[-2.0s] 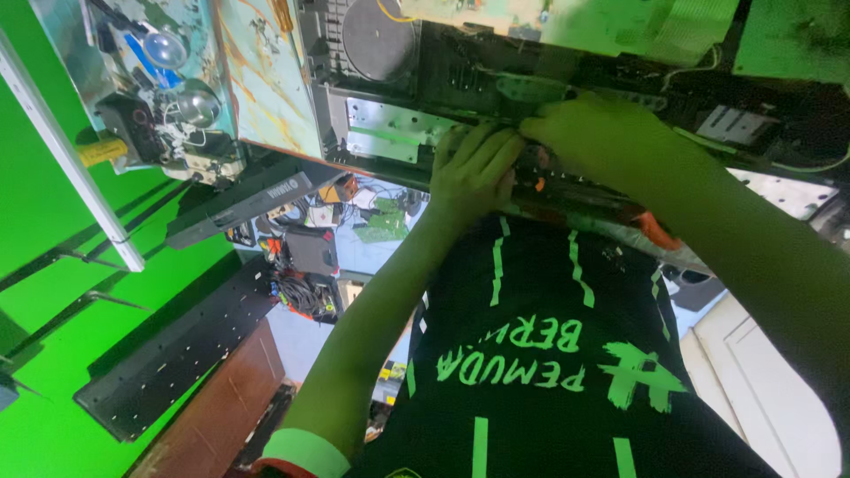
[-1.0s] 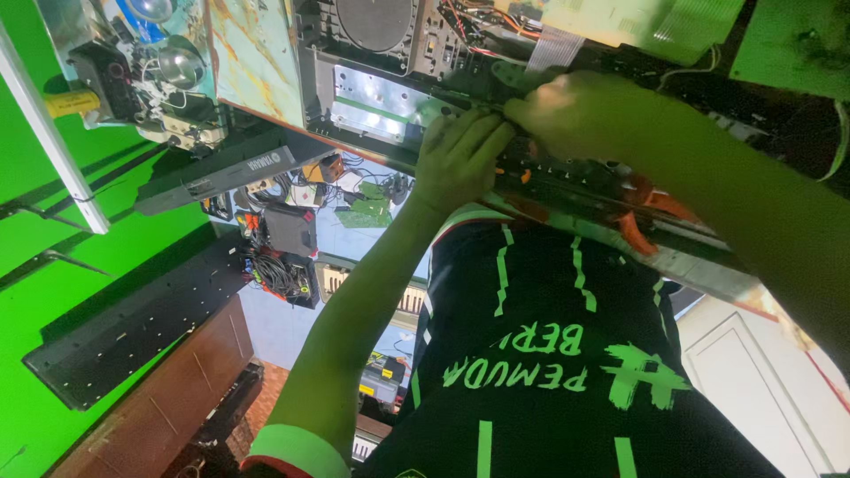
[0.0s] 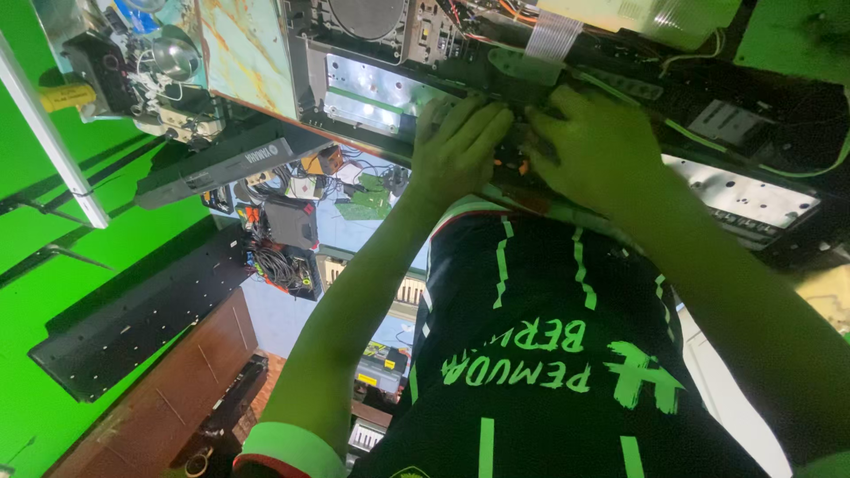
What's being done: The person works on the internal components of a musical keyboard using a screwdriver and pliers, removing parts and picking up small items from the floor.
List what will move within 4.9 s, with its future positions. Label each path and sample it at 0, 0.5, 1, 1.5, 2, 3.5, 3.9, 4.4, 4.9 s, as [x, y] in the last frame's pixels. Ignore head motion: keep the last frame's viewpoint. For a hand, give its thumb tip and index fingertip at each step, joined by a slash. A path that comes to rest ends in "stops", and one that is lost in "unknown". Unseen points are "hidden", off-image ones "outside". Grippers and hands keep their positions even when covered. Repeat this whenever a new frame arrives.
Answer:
orange and black handled screwdriver: [523, 166] [523, 166] [523, 166] [523, 166] [523, 166] [703, 273] [736, 320] [622, 173] [627, 202]
red-handled pliers: [644, 222] [644, 222] [644, 222] [644, 222] [644, 222] [644, 222] [644, 222] [644, 222] [758, 381]
left hand: [487, 133]/[506, 111] [491, 135]/[508, 114] [487, 136]/[509, 116] [493, 137]/[515, 117] [514, 190]/[508, 170] [556, 166]/[600, 127] [567, 159]/[593, 112] [573, 182]/[589, 127] [569, 210]/[576, 169]
right hand: [532, 149]/[538, 114] [527, 146]/[529, 125] [527, 153]/[523, 130] [550, 165]/[548, 128] [607, 225]/[614, 199] [661, 248]/[659, 235] [694, 278]/[674, 266] [670, 219]/[739, 171] [656, 243]/[683, 198]

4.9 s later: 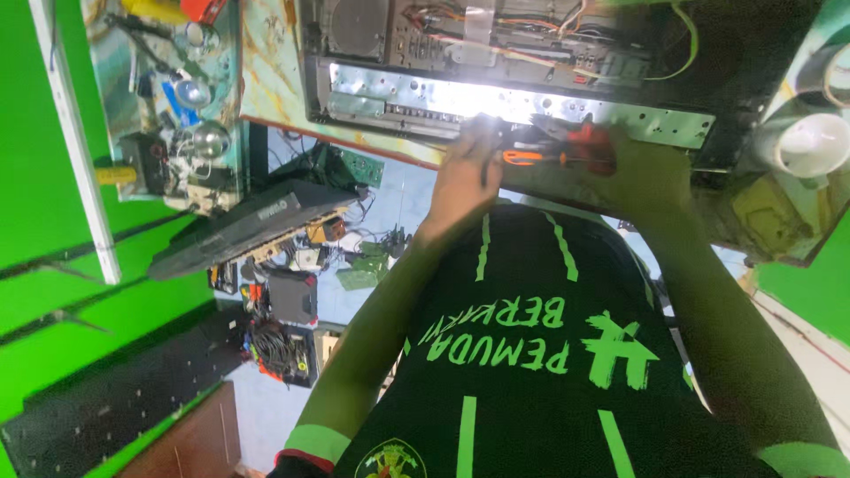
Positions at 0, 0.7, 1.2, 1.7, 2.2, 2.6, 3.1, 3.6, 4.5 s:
orange and black handled screwdriver: [552, 158] [442, 156] [786, 210] [708, 253] [654, 193] [616, 205] [603, 195] [577, 131] [550, 99]
red-handled pliers: [584, 143] [477, 166] [488, 145] [410, 121] stops
left hand: [497, 158]/[494, 119] [447, 149]/[453, 139] [460, 138]/[454, 160] [549, 189]/[558, 125] [537, 166]/[523, 105] [540, 160]/[524, 104] [536, 163]/[536, 112] [530, 150]/[537, 100] [539, 115]/[554, 85]
right hand: [569, 167]/[588, 134] [474, 182]/[494, 150] [702, 196]/[660, 197] [641, 186]/[640, 200] [577, 144]/[580, 138] [561, 149]/[561, 135] [556, 138]/[556, 135] [543, 118]/[545, 120] [541, 114]/[526, 78]

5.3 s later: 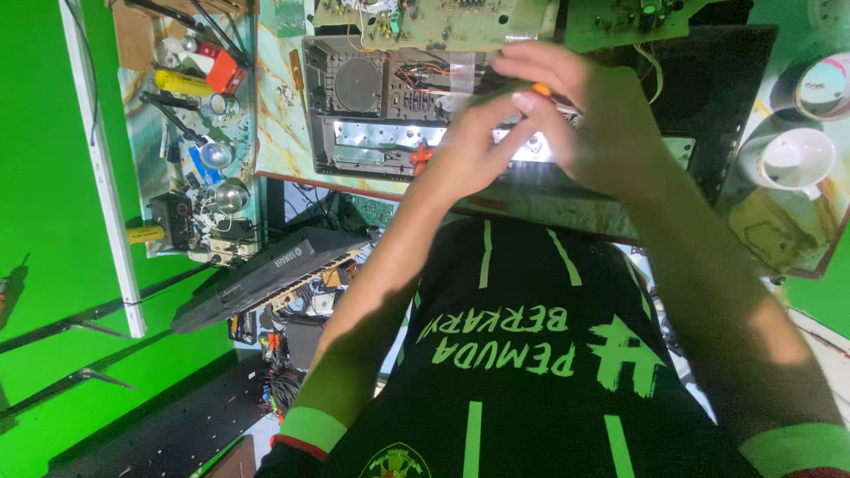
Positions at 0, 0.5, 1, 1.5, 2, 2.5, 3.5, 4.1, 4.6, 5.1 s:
orange and black handled screwdriver: [541, 93] [516, 88] [530, 92] [530, 78] [543, 69] [567, 76] [572, 79] [605, 85] [645, 115] [664, 112]
left hand: [535, 119]/[537, 95] [525, 118]/[527, 92] [532, 117]/[531, 87] [535, 115]/[532, 91] [531, 97]/[539, 64] [542, 101]/[551, 78] [541, 115]/[536, 121] [584, 115]/[592, 109] [558, 117]/[566, 97] [520, 150]/[522, 134]
right hand: [522, 99]/[513, 43] [536, 90]/[512, 62] [517, 121]/[519, 46] [512, 104]/[535, 65] [530, 96]/[564, 78] [546, 89]/[566, 84] [542, 106]/[563, 86] [571, 137]/[573, 128] [545, 141]/[549, 139] [556, 142]/[554, 139]

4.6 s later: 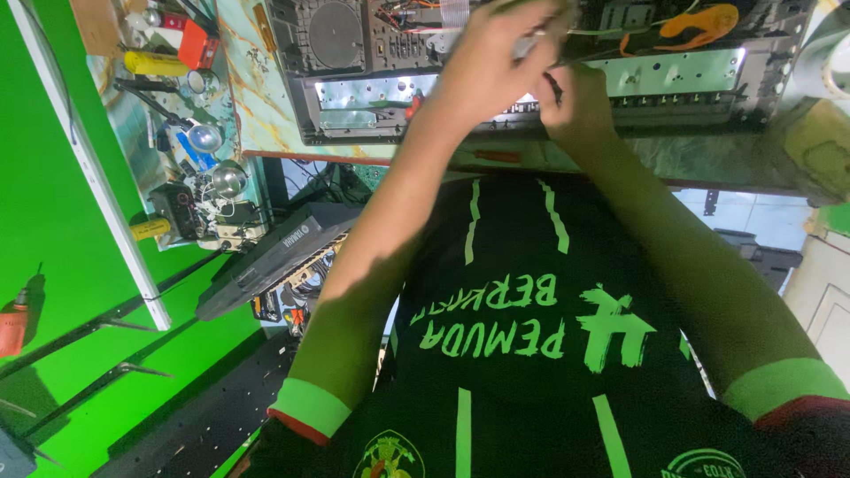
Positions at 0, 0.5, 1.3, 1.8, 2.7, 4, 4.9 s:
orange and black handled screwdriver: [644, 37] [669, 30] [601, 87] [512, 145] [630, 131] [681, 149] [629, 176]
left hand: [544, 52]/[552, 28] [509, 97]/[511, 78] [495, 90]/[507, 73] [500, 107]/[497, 72] [524, 156]/[507, 82] [499, 120]/[489, 77] [506, 124]/[494, 76]
right hand: [537, 83]/[541, 80] [548, 83]/[546, 80] [574, 115]/[577, 111] [585, 150]/[571, 113] [637, 131]/[639, 123] [546, 120]/[536, 108] [520, 121]/[520, 114]

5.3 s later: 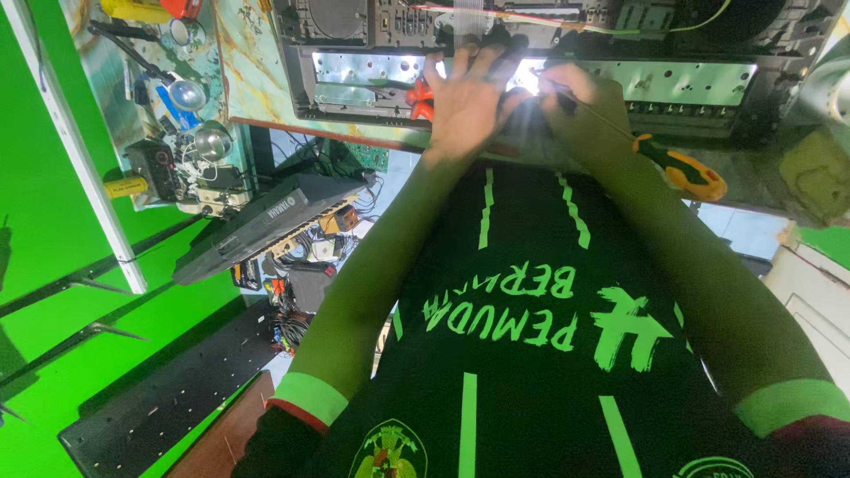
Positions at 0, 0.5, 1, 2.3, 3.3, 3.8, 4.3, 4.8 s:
orange and black handled screwdriver: [648, 149] [657, 155] [653, 152] [696, 97] [503, 28] [517, 98] [553, 129] [560, 120]
left hand: [522, 91]/[519, 42] [524, 91]/[521, 49] [524, 87]/[520, 52] [514, 82]/[521, 70] [490, 83]/[502, 115] [499, 144]/[502, 150] [550, 153]/[545, 156] [565, 131]/[553, 151]
right hand: [546, 86]/[545, 81] [546, 91]/[547, 82] [543, 83]/[546, 76] [542, 128]/[544, 127] [499, 117]/[498, 96] [528, 167]/[533, 157] [621, 173]/[621, 160] [640, 155]/[646, 131]

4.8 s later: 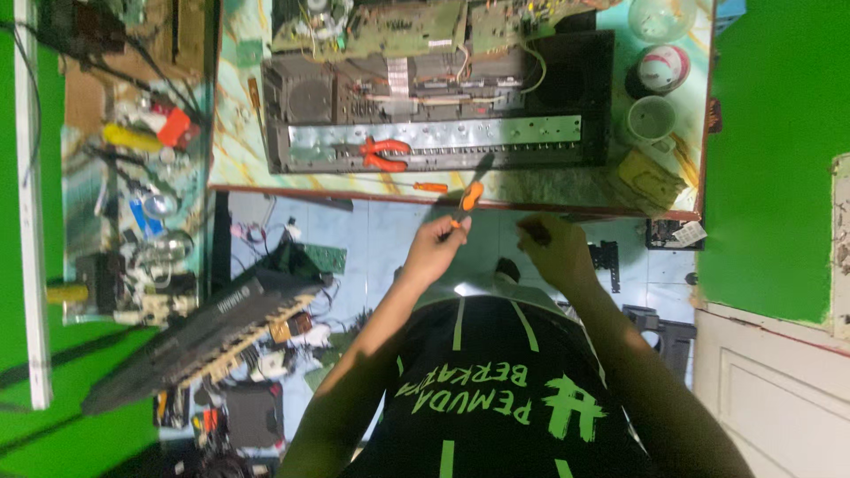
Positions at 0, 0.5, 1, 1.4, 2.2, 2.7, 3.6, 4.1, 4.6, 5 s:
orange and black handled screwdriver: [461, 215] [462, 208] [450, 217] [446, 220] [490, 262] [565, 271] [563, 209] [574, 210] [589, 209] [565, 212]
left hand: [466, 223]/[461, 240] [470, 216]/[479, 224] [458, 226]/[468, 232] [455, 228]/[464, 234] [476, 268]/[481, 264] [470, 260]/[468, 216] [474, 210]/[462, 168] [459, 198]/[462, 159] [454, 176]/[453, 143] [460, 194]/[457, 165]
right hand: [522, 237]/[523, 219] [511, 194]/[512, 192] [505, 191]/[505, 183] [502, 188]/[502, 178] [486, 283]/[489, 274] [495, 246]/[489, 237] [487, 170]/[484, 164] [493, 171]/[492, 169] [501, 172]/[503, 168] [491, 174]/[489, 173]

